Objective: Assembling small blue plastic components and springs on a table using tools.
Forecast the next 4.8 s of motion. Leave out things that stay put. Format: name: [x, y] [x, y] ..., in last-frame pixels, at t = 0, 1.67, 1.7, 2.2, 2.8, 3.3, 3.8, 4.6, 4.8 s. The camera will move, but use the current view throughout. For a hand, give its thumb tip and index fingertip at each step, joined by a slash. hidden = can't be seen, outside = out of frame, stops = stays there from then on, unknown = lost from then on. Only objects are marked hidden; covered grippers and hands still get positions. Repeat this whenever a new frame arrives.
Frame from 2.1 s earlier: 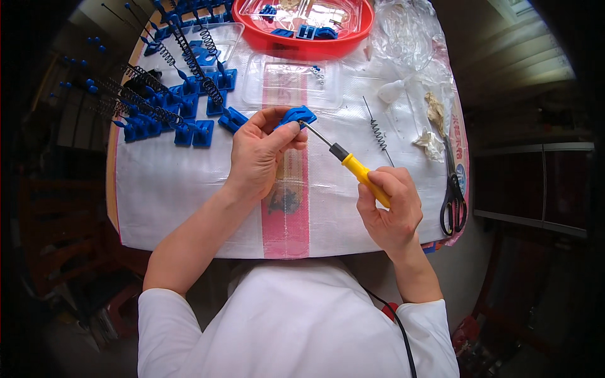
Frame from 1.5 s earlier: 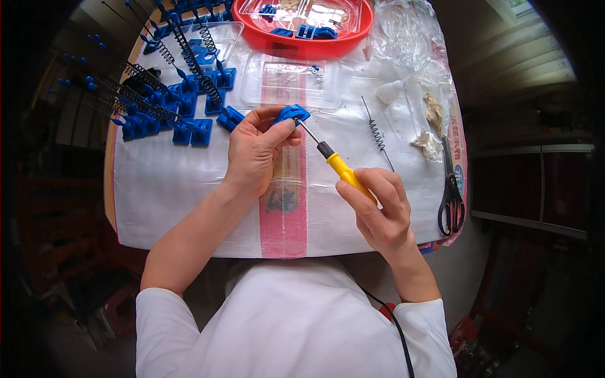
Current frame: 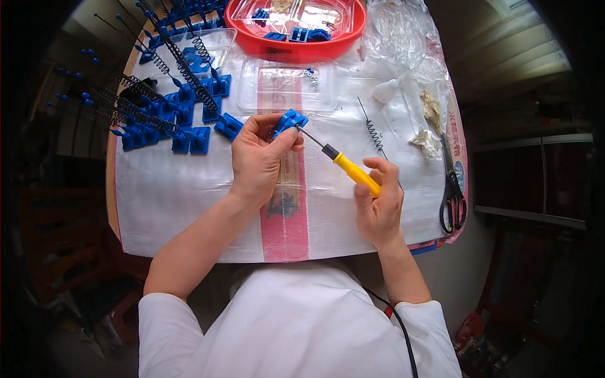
blue plastic hinged base: [289, 122] [295, 123] [295, 123] [298, 124] [311, 141] [309, 143] [308, 147] [307, 143] [307, 148]
yellow-handled screwdriver: [340, 161] [347, 161] [347, 162] [349, 162] [360, 180] [353, 180] [356, 179] [406, 145] [401, 144]
left hand: [295, 129]/[284, 117] [300, 135]/[289, 117] [299, 135]/[289, 118] [287, 126]/[286, 117] [308, 146]/[309, 122] [307, 148]/[311, 128] [308, 147]/[315, 135] [296, 135]/[304, 125] [302, 139]/[308, 135]
right hand: [354, 176]/[365, 172] [370, 173]/[368, 177] [374, 172]/[368, 177] [353, 180]/[370, 174] [354, 187]/[368, 180] [352, 185]/[355, 186] [353, 185]/[361, 177] [403, 149]/[413, 143] [397, 142]/[408, 127]

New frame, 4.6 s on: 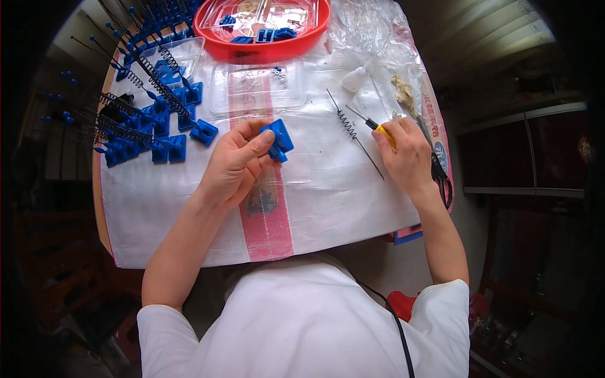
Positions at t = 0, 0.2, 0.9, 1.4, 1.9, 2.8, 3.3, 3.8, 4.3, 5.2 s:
blue plastic hinged base: [278, 139] [279, 144] [277, 143] [286, 144] [278, 144] [305, 117] [289, 139] [294, 143] stops
left hand: [266, 131]/[275, 122] [272, 135]/[280, 131] [272, 133]/[286, 126] [284, 142]/[291, 127] [284, 152]/[288, 124] [258, 137]/[249, 99] [265, 152]/[273, 111] [288, 144]/[291, 134] [292, 146]/[295, 134] [294, 149]/[295, 138]
right hand: [377, 134]/[387, 127] [369, 128]/[379, 112] [288, 157]/[281, 141] [294, 138]/[292, 129] [289, 141]/[285, 133] [308, 118]/[308, 110] [305, 150]/[299, 123] [301, 150]/[297, 132] [300, 152]/[297, 135] [316, 147]/[322, 137]

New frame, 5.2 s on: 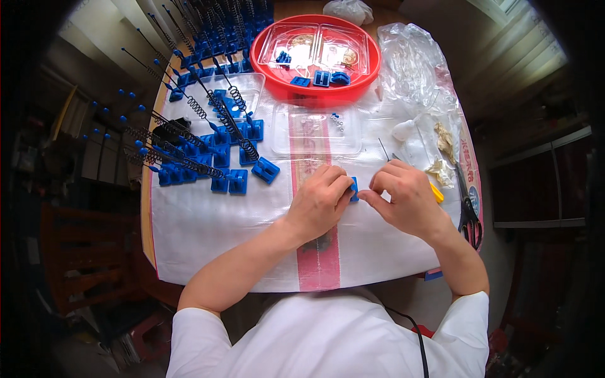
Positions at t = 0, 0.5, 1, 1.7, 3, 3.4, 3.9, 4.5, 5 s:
black coiled spring wire: hidden hidden hidden hidden hidden [426, 71] [419, 160] [390, 178] [340, 135]
left hand: [349, 193]/[351, 184] [349, 194]/[349, 181] [346, 193]/[348, 184] [347, 195]/[353, 186] [343, 196]/[350, 185] [343, 194]/[349, 184] [326, 168]/[324, 140] [322, 156]/[329, 154] [334, 175]/[338, 168]
right hand: [370, 195]/[376, 186] [357, 117]/[359, 114] [348, 137]/[360, 136] [412, 67]/[406, 62] [413, 67]/[412, 73] [441, 81]/[443, 88] [452, 180]/[446, 185] [427, 188]/[424, 191] [399, 171]/[413, 153]

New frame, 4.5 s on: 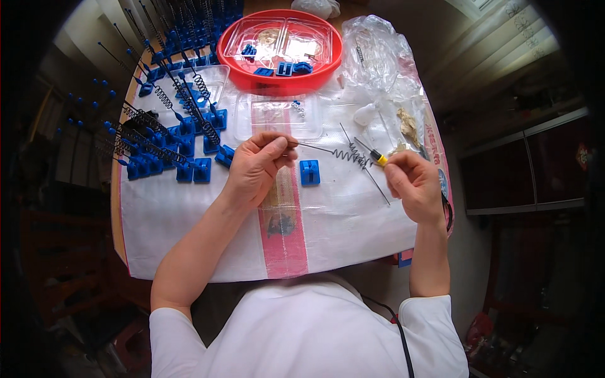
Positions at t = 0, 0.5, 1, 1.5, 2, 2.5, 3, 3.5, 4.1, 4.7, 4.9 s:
black coiled spring wire: [350, 157] [299, 118] [267, 138] [241, 142] [292, 181] [307, 187] stops
small white glue bottle: [365, 114] [365, 114] [364, 112] [370, 166] [380, 170] [355, 180] [343, 179] [337, 196] [344, 213] [353, 215] [361, 213]
black-handled scissors: [444, 203] [444, 203] [444, 203] [444, 203] [444, 203] [444, 203] [444, 203] [435, 183] [439, 188] [430, 187] [406, 189]
left hand: [282, 140]/[288, 137] [294, 158]/[297, 150] [292, 149]/[302, 145] [266, 137]/[276, 131] [274, 166]/[285, 155] [298, 171]/[308, 149] [342, 145]/[346, 142] [346, 140]/[349, 138] [358, 142]/[371, 149] [371, 150]/[380, 160] [371, 153]/[379, 161]
right hand: [388, 165]/[386, 169] [358, 148]/[370, 131] [358, 120]/[370, 116] [369, 179]/[368, 170] [375, 182]/[373, 172] [354, 190]/[354, 183] [338, 197]/[352, 184] [442, 206]/[449, 203] [438, 213]/[450, 211] [408, 217]/[433, 203] [389, 224]/[415, 205]

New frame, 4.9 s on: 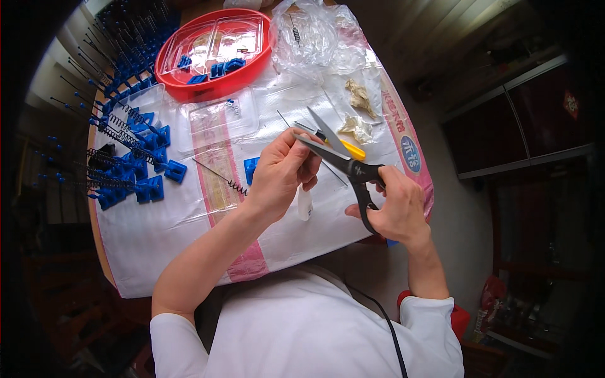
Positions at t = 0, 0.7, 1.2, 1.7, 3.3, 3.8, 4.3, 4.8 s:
black coiled spring wire: [238, 188] [238, 188] [238, 188] [238, 188] [238, 188] [240, 194] [242, 198] [177, 166]
small white glue bottle: [304, 203] [313, 205] [315, 201] [312, 202] [314, 181] [307, 159] [321, 145] [326, 93]
black-handled scissors: [354, 167] [348, 161] [349, 160] [395, 156] [396, 151] stops
left hand: [305, 136]/[317, 143] [317, 141]/[331, 144] [321, 134]/[334, 146] [321, 136]/[328, 151] [309, 170]/[314, 152] [280, 152]/[275, 126] [233, 199]/[242, 185] [198, 162]/[198, 147]
right hand: [348, 209]/[376, 183] [340, 203]/[371, 181] [337, 203]/[368, 185] [371, 171]/[393, 168] [314, 182]/[298, 174] [307, 169]/[303, 156] [321, 154]/[316, 149] [325, 101]/[321, 104]

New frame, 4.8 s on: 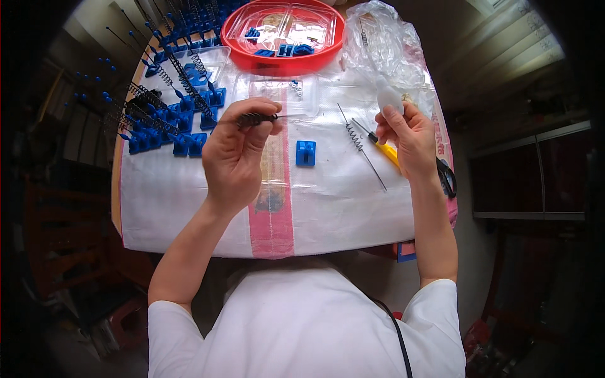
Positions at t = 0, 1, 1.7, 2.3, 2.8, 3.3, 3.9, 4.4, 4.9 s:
black coiled spring wire: [253, 119] [229, 103] [234, 110] stops
small white glue bottle: [389, 99] [399, 122] [400, 128] stops
left hand: [268, 124]/[272, 109] [242, 107]/[253, 94] [250, 114]/[259, 105] [249, 112]/[256, 102] stops
right hand: [388, 106]/[382, 109] [403, 123]/[400, 124] [404, 129]/[402, 131] stops

